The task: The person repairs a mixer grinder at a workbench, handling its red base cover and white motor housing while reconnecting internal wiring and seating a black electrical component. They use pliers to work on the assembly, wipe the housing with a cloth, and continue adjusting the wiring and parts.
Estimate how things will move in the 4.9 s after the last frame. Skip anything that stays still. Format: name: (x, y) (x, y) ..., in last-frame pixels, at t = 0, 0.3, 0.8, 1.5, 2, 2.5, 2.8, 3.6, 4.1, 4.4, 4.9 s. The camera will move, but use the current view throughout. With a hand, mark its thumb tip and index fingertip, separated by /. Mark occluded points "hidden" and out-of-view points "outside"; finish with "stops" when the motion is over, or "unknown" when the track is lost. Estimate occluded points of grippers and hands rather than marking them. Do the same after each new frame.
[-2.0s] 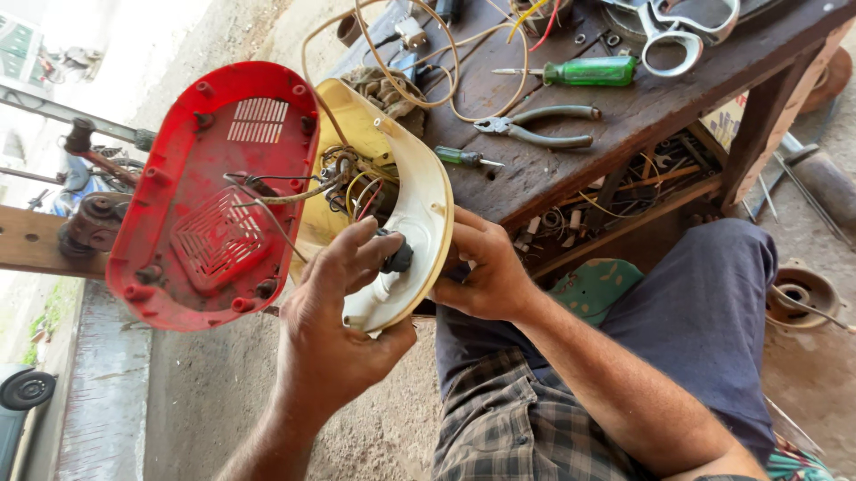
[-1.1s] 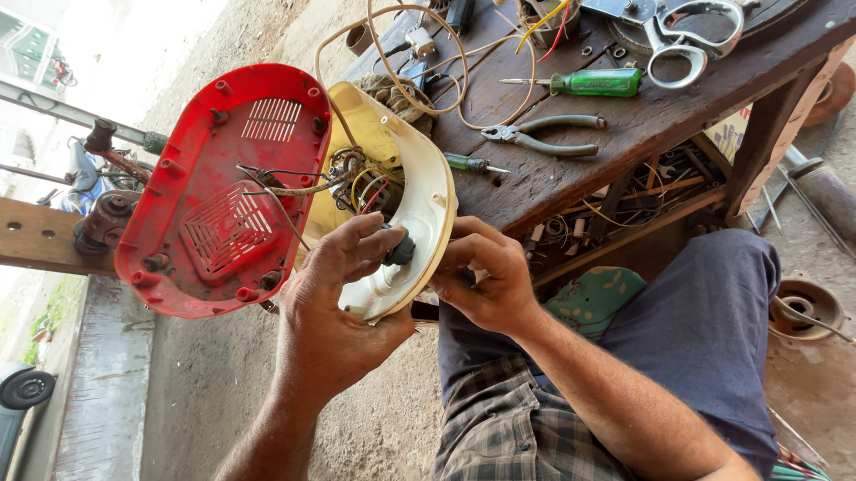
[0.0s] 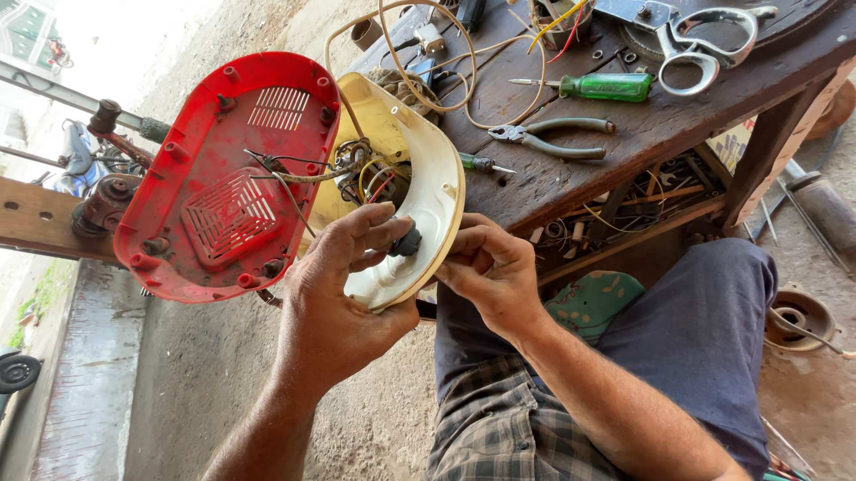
cream mixer motor housing: (397, 194) (396, 194) (398, 193) (392, 186) (386, 163) (390, 163) (395, 160) (394, 162) (385, 163) (391, 163) (396, 177)
red base cover: (226, 178) (225, 178) (225, 179) (226, 176) (216, 160) (216, 149) (219, 150) (219, 152) (226, 146) (236, 147) (234, 162)
round cream knob: hidden hidden hidden hidden (401, 224) (394, 216) (403, 214) (405, 214) (400, 216) (397, 216) (414, 241)
left hand: (410, 296)/(386, 208) (412, 297)/(387, 209) (415, 301)/(388, 211) (408, 282)/(377, 199) (382, 234)/(359, 160) (371, 232)/(341, 145) (373, 237)/(347, 154) (373, 243)/(348, 159) (354, 244)/(331, 159) (361, 252)/(335, 165) (384, 270)/(358, 185)
right hand: (439, 266)/(438, 248) (445, 254)/(448, 236) (445, 265)/(467, 237) (422, 254)/(435, 234) (402, 215)/(414, 199) (412, 220)/(424, 200) (395, 226)/(407, 202) (404, 222)/(401, 219) (408, 205)/(390, 233) (390, 238)/(408, 212) (416, 246)/(423, 228)

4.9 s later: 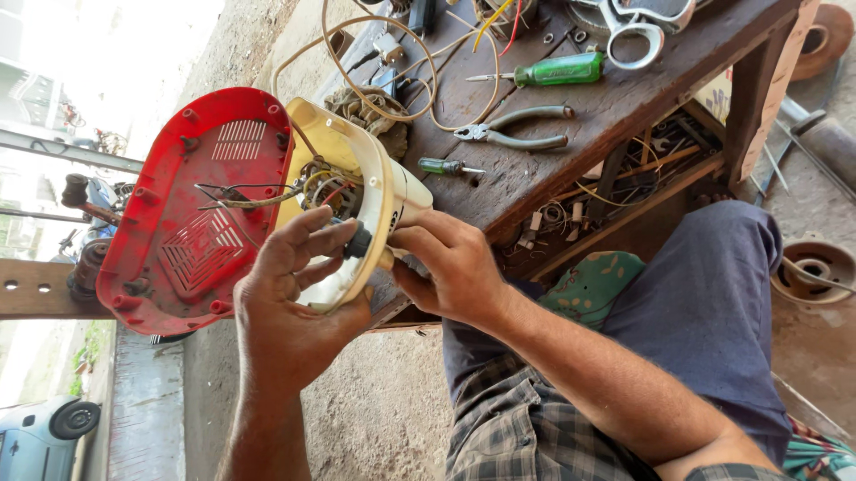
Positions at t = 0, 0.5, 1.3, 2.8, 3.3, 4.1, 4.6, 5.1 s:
cream mixer motor housing: (358, 198) (362, 212) (375, 226) (383, 224) (373, 222) (321, 188) (322, 180) (291, 174)
red base cover: (197, 211) (197, 220) (198, 252) (208, 249) (203, 248) (195, 222) (205, 213) (159, 214)
round cream knob: (387, 257) hidden hidden hidden hidden (501, 117) stops
left hand: (361, 289)/(323, 211) (389, 315)/(354, 236) (445, 358)/(379, 280) (427, 329)/(399, 272) (429, 327)/(415, 284) (383, 269)/(361, 254) (375, 260)/(352, 257) (340, 237)/(319, 235)
right hand: (390, 261)/(391, 243) (402, 277)/(407, 264) (454, 317)/(446, 248) (440, 305)/(431, 238) (454, 278)/(465, 222) (568, 67)/(572, 53) (540, 66)/(548, 32) (545, 71)/(547, 73)

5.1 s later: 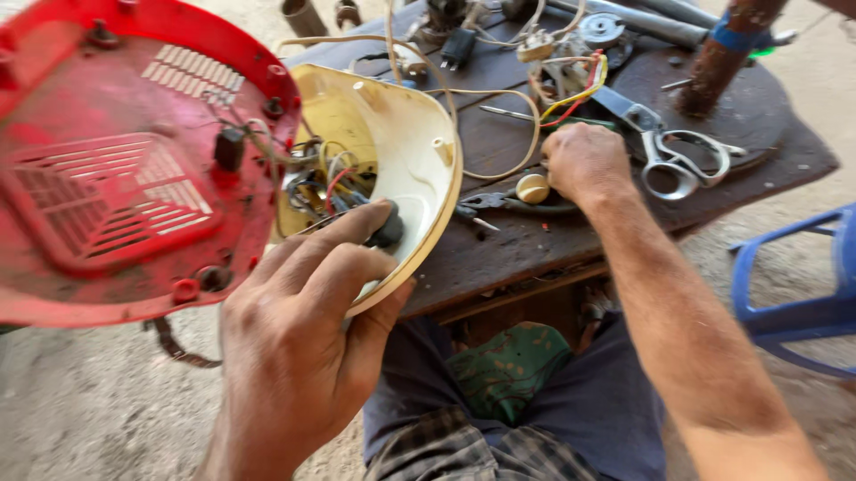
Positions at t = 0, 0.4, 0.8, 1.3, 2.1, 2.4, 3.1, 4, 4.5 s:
cream mixer motor housing: (368, 180) (369, 178) (361, 174) (362, 177) (366, 184) (372, 185) (384, 196) (352, 185) (368, 196)
red base cover: (140, 163) (90, 155) (108, 149) (107, 153) (107, 153) (108, 154) (179, 174) (103, 167) (109, 168)
left hand: (404, 280)/(379, 269) (389, 261)/(367, 255) (368, 252)/(354, 246) (369, 258)/(357, 253) (369, 270)/(350, 263) (374, 275)/(354, 264) (362, 280)/(349, 269) (377, 291)/(354, 280) (364, 286)/(343, 280)
right hand: (552, 155)/(549, 157) (501, 167)/(501, 159) (385, 227)/(372, 215) (378, 236)/(372, 216) (374, 242)/(381, 222) (377, 246)/(393, 225) (384, 250)/(392, 231) (371, 254)/(354, 231) (366, 256)/(379, 235)

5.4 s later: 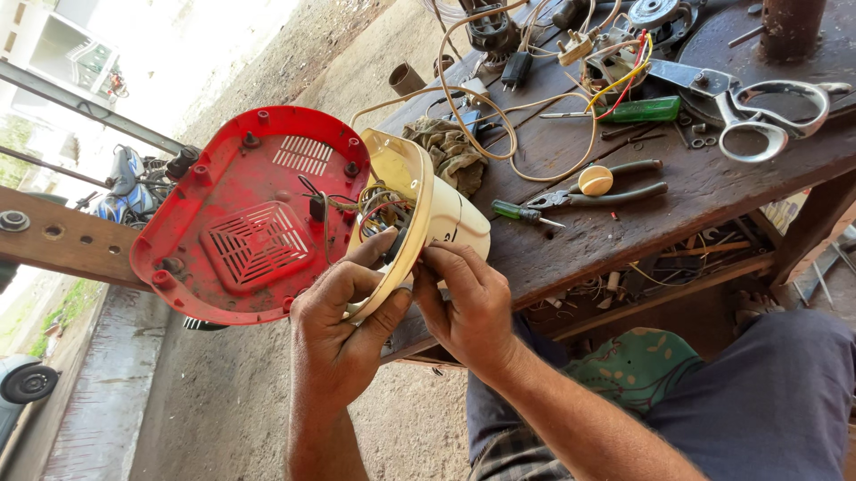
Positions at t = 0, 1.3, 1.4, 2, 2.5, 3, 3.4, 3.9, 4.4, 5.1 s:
cream mixer motor housing: (417, 218) (417, 219) (418, 219) (419, 217) (422, 228) (421, 235) (414, 232) (409, 227) (409, 225) (411, 217)
red base cover: (251, 216) (254, 215) (255, 214) (255, 215) (307, 213) (336, 208) (344, 202) (337, 205) (335, 204) (292, 215)
large metal scissors: (729, 98) (729, 98) (729, 98) (729, 98) (729, 98) (729, 98) (742, 82) (750, 57) (752, 57) (727, 66)
small metal nut: hidden hidden hidden hidden hidden hidden hidden hidden (715, 141) (685, 127)
left hand: (404, 290)/(392, 289) (400, 293)/(390, 290) (402, 291)/(391, 292) (402, 290)/(390, 290) (397, 308)/(388, 306) (411, 309)/(393, 311) (422, 328)/(406, 310) (405, 333)/(401, 314) (425, 317)/(401, 308) (427, 308)/(405, 297)
right hand: (416, 266)/(425, 251) (417, 271)/(420, 256) (418, 264)/(408, 264) (416, 268)/(418, 250) (457, 285)/(459, 269) (727, 171)/(734, 160) (744, 144)/(744, 120) (728, 126)/(717, 119) (732, 143)/(706, 135) (693, 127)/(697, 128)

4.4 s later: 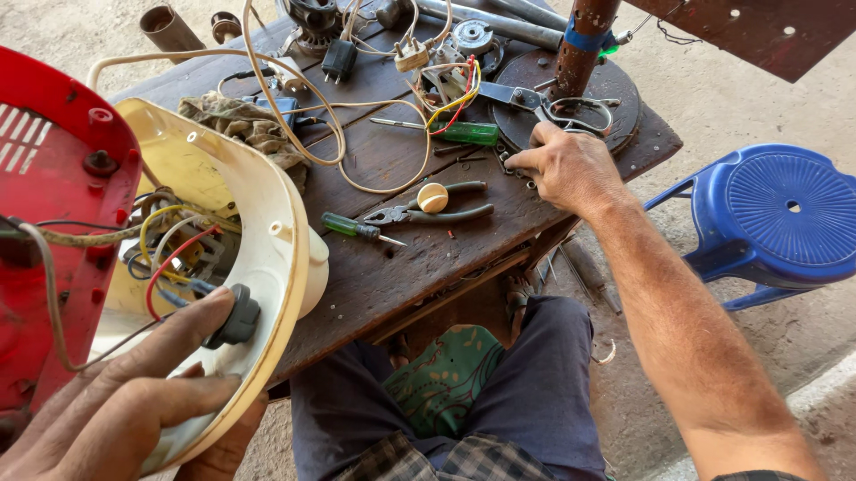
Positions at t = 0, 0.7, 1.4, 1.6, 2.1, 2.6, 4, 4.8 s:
cream mixer motor housing: (217, 261) (225, 255) (225, 241) stops
red base cover: (59, 234) outside outside outside outside outside stops
small metal nut: (510, 168) (497, 156) (398, 215) (360, 237) (237, 309) (239, 309) hidden hidden
left hand: (250, 389)/(212, 389) (259, 384)/(223, 377) (226, 358)/(194, 368) (220, 358)/(189, 371) (217, 361)/(191, 365) (222, 359)/(193, 367) (217, 357)/(154, 331) (216, 356)/(156, 329)
right hand: (521, 171)/(504, 162) (504, 158)/(506, 158) (244, 324)/(254, 308) (236, 320)/(243, 296) (233, 313)/(244, 287) (232, 314)/(241, 290) (240, 315)/(255, 299) (231, 311)/(277, 301)

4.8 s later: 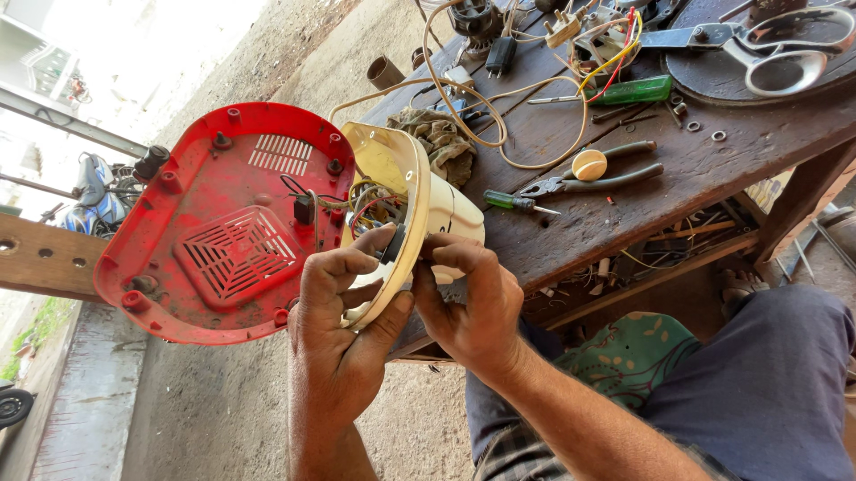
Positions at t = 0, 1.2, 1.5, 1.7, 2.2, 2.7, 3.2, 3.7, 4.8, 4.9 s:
left hand: (403, 289)/(369, 266) (397, 295)/(364, 267) (397, 294)/(365, 265) (397, 297)/(366, 266) (395, 301)/(362, 268) stops
right hand: (414, 262)/(443, 253) (415, 262)/(422, 242) (413, 262)/(419, 247) (414, 263)/(421, 248) (411, 269)/(422, 255) (410, 271)/(421, 256) (407, 268)/(414, 250) (411, 267)/(419, 256) (411, 273)/(406, 258) (411, 281)/(413, 256)

